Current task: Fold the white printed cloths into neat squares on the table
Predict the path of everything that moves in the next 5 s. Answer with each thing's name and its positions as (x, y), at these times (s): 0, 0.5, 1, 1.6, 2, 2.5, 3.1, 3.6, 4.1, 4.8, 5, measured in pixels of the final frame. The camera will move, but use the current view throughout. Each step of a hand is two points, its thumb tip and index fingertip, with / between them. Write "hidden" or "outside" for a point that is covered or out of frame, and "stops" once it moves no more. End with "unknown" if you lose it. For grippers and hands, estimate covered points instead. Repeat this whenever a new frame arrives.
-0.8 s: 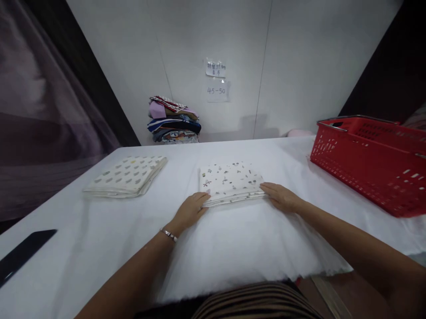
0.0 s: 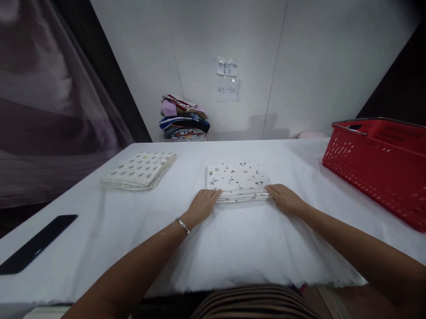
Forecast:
white cloth with small animal and plant print: (238, 182) (238, 182) (238, 182) (238, 189) (235, 188) (240, 175) (240, 202) stops
left hand: (210, 200)/(222, 192) (211, 199)/(222, 192) (206, 195)/(219, 181) (199, 205)/(214, 192) (200, 204)/(213, 189) (200, 168)/(199, 143) (211, 172)/(208, 171) (214, 172)/(209, 171) (216, 175)/(210, 171) (215, 174)/(212, 173) (213, 172)/(211, 172)
right hand: (276, 196)/(263, 188) (273, 196)/(261, 188) (277, 189)/(265, 179) (273, 212)/(261, 202) (269, 207)/(258, 198) (287, 172)/(276, 152) (260, 174)/(261, 169) (267, 170)/(266, 176) (265, 177)/(267, 181) (264, 173)/(265, 178) (260, 174)/(260, 171)

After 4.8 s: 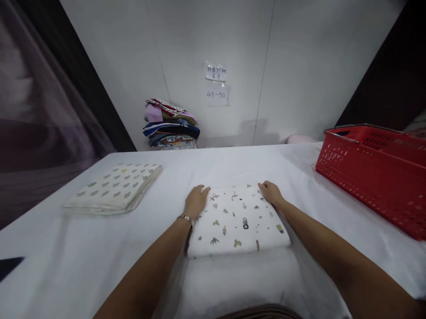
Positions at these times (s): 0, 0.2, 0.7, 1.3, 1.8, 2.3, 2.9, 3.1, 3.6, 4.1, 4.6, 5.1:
white cloth with small animal and plant print: (238, 219) (237, 218) (236, 219) (237, 220) (238, 221) (238, 218) (236, 218) (237, 217) (237, 217) (242, 214) stops
left hand: (208, 188)/(205, 187) (205, 187)/(203, 185) (214, 199)/(208, 189) (199, 206)/(193, 203) (203, 214)/(194, 210) (203, 218)/(195, 211) (212, 203)/(206, 194) (211, 202)/(204, 193) (207, 193)/(198, 194) (205, 205)/(198, 206) (215, 202)/(214, 193) (215, 197)/(214, 195)
right hand: (260, 184)/(261, 189) (257, 186)/(257, 182) (249, 203)/(254, 189) (251, 200)/(253, 190) (255, 214)/(257, 199) (259, 220)/(261, 205) (244, 199)/(248, 186) (248, 196)/(250, 185) (267, 218)/(272, 198) (268, 192)/(265, 181) (255, 202)/(255, 192) (272, 194)/(274, 187)

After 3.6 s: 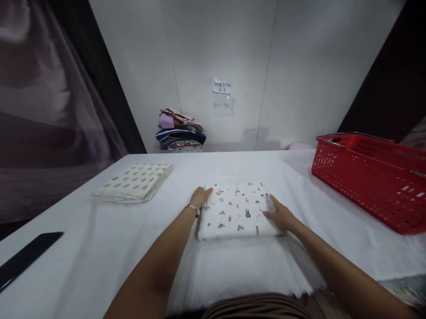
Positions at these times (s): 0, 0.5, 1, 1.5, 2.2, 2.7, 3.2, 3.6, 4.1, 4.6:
white cloth with small animal and plant print: (238, 210) (242, 207) (243, 206) (243, 205) (256, 205) (255, 207) (253, 207) stops
left hand: (212, 189)/(204, 190) (210, 198)/(204, 200) (219, 196)/(218, 189) (219, 192)/(218, 191) (228, 204)/(225, 211) (227, 205)/(226, 211) (227, 206)/(227, 205) (228, 208)/(226, 209) stops
right hand: (265, 211)/(269, 195) (266, 189)/(264, 181) (254, 197)/(254, 189) (269, 191)/(272, 186) (268, 181)/(268, 172) (233, 187)/(231, 182) (233, 181)/(235, 185) (232, 186)/(233, 188) (233, 184)/(233, 187) (232, 179)/(232, 177)

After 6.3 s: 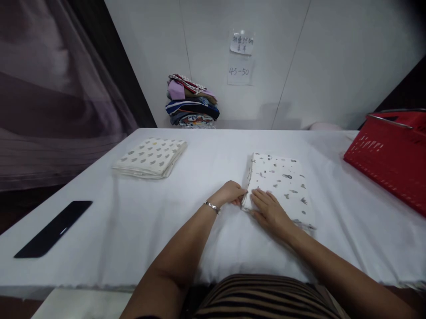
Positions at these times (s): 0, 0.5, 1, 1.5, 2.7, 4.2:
left hand: (247, 192)/(243, 198) (245, 201)/(243, 205) (245, 202)/(242, 205) (243, 199)/(242, 201) (248, 184)/(241, 188) (264, 176)/(260, 178)
right hand: (254, 211)/(248, 196) (251, 203)/(244, 203) (250, 201)/(249, 207) (248, 202)/(244, 203) (252, 195)/(249, 181) (299, 184)/(295, 186)

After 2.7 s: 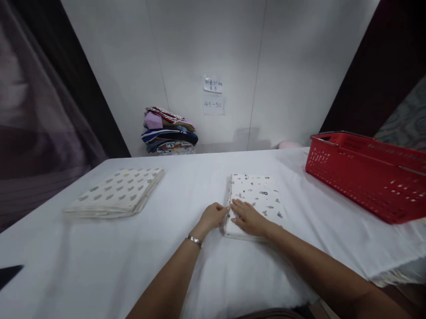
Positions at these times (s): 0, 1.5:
white cloth with small animal and plant print: (255, 204) (263, 208)
left hand: (230, 207)/(224, 213) (244, 197)/(241, 199)
right hand: (235, 219)/(231, 204) (275, 200)/(272, 202)

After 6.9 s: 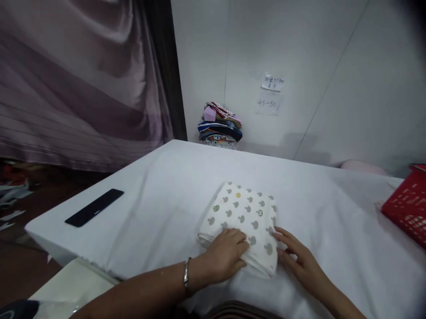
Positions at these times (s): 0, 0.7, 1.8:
cream cloth with mushroom print: (241, 223) (243, 220) (247, 208)
right hand: (280, 252)/(271, 235) (276, 169)/(271, 171) (305, 170)/(305, 168)

